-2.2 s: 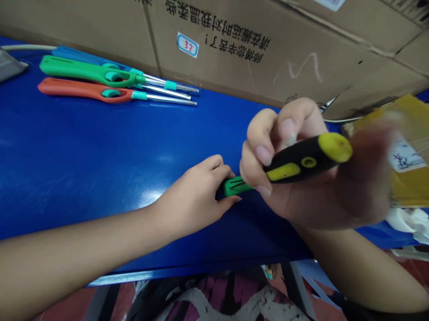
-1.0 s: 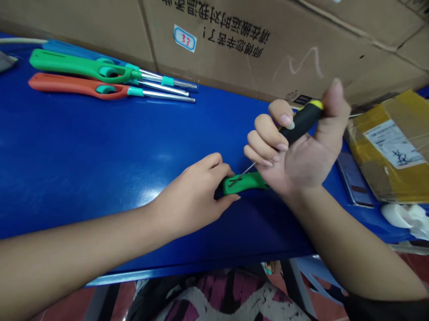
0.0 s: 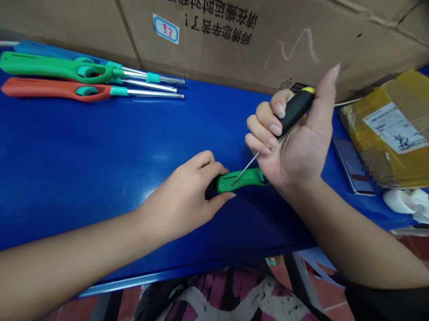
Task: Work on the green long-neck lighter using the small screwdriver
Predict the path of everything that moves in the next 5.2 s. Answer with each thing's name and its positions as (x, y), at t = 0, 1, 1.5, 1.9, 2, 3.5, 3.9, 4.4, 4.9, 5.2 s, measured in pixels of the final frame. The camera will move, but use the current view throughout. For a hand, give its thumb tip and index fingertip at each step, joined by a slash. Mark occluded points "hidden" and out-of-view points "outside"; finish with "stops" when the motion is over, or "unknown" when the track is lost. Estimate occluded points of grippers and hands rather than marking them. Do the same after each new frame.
green long-neck lighter: (252, 177) (266, 187) (268, 188) (268, 187) (268, 187) (247, 164) (251, 144) (186, 115) (189, 133) (191, 137)
black and yellow screwdriver: (282, 128) (274, 130) (284, 141) (287, 150) (287, 152) (255, 113) (291, 97) (257, 169) (248, 159) (249, 158)
left hand: (230, 191)/(229, 179) (236, 189)/(233, 179) (235, 189)/(230, 181) (236, 187)/(229, 180) (237, 188)/(230, 179) (218, 175)/(219, 164) (213, 162)/(223, 155) (242, 149)/(230, 160) (241, 156)/(237, 170) (238, 160)/(230, 180)
right hand: (371, 31)/(292, 117) (317, 50)/(282, 112) (304, 83)/(306, 127) unknown

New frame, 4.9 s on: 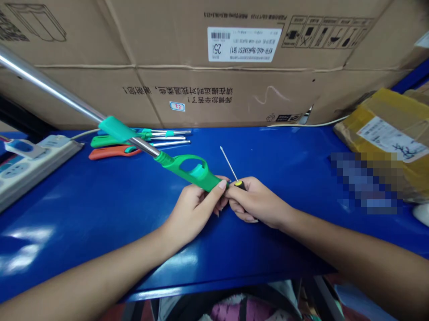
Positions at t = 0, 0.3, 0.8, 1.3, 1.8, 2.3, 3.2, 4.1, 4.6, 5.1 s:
green long-neck lighter: (190, 170) (192, 172) (198, 176) (185, 165) (195, 164) (196, 165) (208, 171) (202, 168) (192, 160) (190, 156)
black and yellow screwdriver: (239, 184) (239, 183) (237, 184) (246, 182) (238, 190) (240, 194) (229, 210) (240, 182) (257, 193) (249, 200)
left hand: (229, 183)/(231, 194) (227, 186)/(226, 203) (228, 188)/(226, 206) (223, 179)/(225, 192) (214, 182)/(219, 182) (206, 175)/(214, 194) (222, 180)/(226, 201) (210, 176)/(219, 192) (203, 171)/(210, 190) (201, 171)/(205, 191)
right hand: (215, 183)/(225, 205) (216, 185)/(226, 206) (215, 187)/(221, 204) (226, 188)/(227, 196) (224, 201)/(230, 203) (224, 201)/(224, 199) (224, 220)/(218, 211) (239, 191)/(233, 181) (251, 200)/(243, 202) (245, 207)/(260, 222)

